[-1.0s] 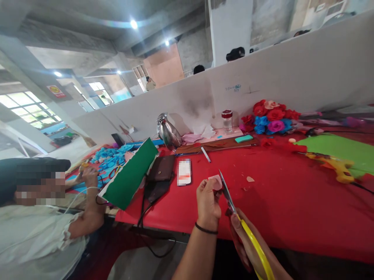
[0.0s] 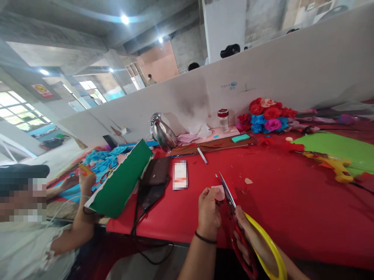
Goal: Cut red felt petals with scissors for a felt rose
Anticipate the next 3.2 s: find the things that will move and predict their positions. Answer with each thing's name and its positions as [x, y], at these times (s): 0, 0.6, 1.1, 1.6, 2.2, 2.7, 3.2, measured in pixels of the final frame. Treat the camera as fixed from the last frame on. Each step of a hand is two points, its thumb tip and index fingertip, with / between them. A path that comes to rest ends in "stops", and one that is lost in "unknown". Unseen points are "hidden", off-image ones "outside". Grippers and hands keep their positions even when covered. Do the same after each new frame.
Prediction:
yellow and red handled scissors: [241, 218] [249, 200] [251, 196] [237, 229] [241, 230] [240, 223] [244, 198]
pink petal template: [218, 193] [205, 189] [218, 199] [199, 188] [207, 196] [209, 191] [218, 211]
left hand: [220, 189]/[216, 195] [209, 186]/[204, 192] [224, 198]/[221, 200] [201, 184]/[198, 187] [213, 190]/[207, 197] [214, 186]/[209, 187] [224, 214]/[220, 217]
right hand: [233, 204]/[239, 236] [234, 195]/[233, 198] [224, 196]/[234, 185] [226, 241]/[223, 223] [232, 231]/[226, 232] [228, 219]/[233, 233] [225, 207]/[230, 192]

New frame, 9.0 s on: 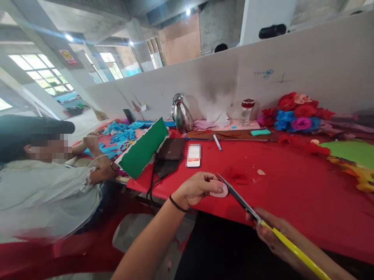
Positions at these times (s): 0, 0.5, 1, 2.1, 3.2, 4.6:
yellow and red handled scissors: [262, 222] [276, 200] [285, 186] stops
pink petal template: [219, 189] [215, 184] [212, 178] [220, 165] [223, 169] [223, 169]
red felt piece: hidden hidden hidden [236, 156] [226, 151] [229, 148]
left hand: [226, 192]/[222, 187] [222, 185]/[214, 182] [213, 179]/[212, 176] [217, 162]/[219, 161] [227, 148]/[223, 152] [230, 148]/[227, 152]

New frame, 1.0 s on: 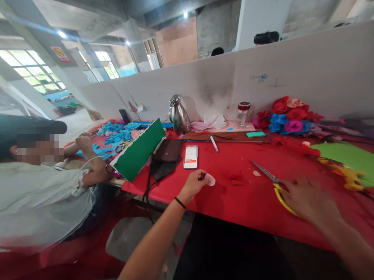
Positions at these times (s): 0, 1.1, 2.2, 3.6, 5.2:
pink petal template: [210, 180] [217, 167] [220, 171] stops
red felt piece: hidden [232, 158] [223, 153] [226, 150] [226, 151]
left hand: [210, 181]/[209, 178] [214, 164]/[216, 163] [224, 149]/[220, 154] [227, 149]/[224, 153] [226, 150]/[222, 152]
right hand: [282, 187]/[280, 184] [230, 155]/[231, 156] [226, 151]/[226, 154] [226, 154]/[227, 155] [230, 150]/[228, 152]

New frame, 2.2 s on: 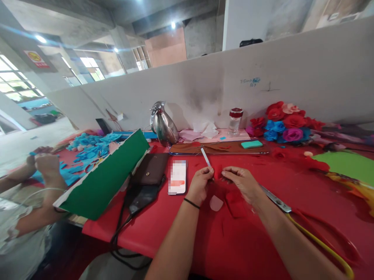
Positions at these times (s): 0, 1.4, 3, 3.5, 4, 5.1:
right hand: [221, 173]/[221, 175] [221, 175]/[222, 175] [226, 170]/[224, 172] [225, 169]/[226, 169] [220, 174]/[220, 174] [225, 170]/[224, 174]

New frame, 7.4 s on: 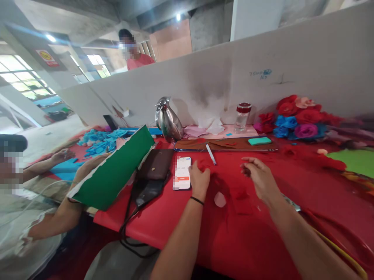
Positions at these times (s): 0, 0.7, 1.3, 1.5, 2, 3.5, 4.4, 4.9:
red felt petal: hidden [233, 174] [229, 171] [227, 172] [229, 170] [225, 172] [207, 172] [207, 172]
left hand: [208, 169]/[203, 161] [216, 169]/[217, 166] [227, 170]/[225, 172] [225, 167]/[223, 171] [228, 173]/[227, 163] [226, 171]/[224, 163] [206, 206]/[211, 203] [192, 189]/[175, 176]
right hand: [243, 165]/[241, 162] [236, 175]/[234, 177] [231, 169]/[230, 172] [226, 174]/[228, 170] [231, 168]/[231, 171] [226, 172]/[227, 173] [236, 205]/[236, 205] [249, 215]/[247, 209]

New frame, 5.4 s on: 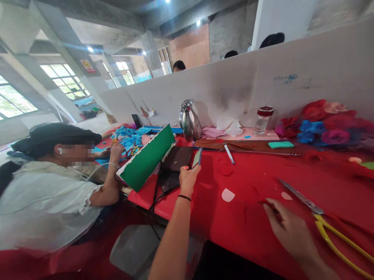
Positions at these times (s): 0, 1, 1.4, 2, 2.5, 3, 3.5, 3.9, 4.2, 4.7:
yellow and red handled scissors: [324, 219] [324, 219] [324, 219] [324, 219] [324, 219] [324, 219] [324, 215] [352, 214] stops
small red felt scrap: hidden hidden hidden hidden hidden [256, 199] [215, 157] [218, 159] [220, 161] [216, 161]
smartphone: [197, 159] [201, 166] stops
brown leather wallet: [177, 159] [177, 151] [163, 149] [179, 163] [177, 158] stops
left hand: [202, 168]/[190, 167] [172, 159]/[171, 158] [153, 156]/[152, 154] [186, 176]/[182, 169] [210, 178]/[211, 172] [261, 199]/[258, 201] [219, 156]/[215, 157] [223, 159]/[219, 160] [225, 160]/[222, 161] [221, 160]/[217, 161]
right hand: [265, 207]/[261, 203] [267, 216]/[262, 210] [277, 223]/[264, 216] unknown

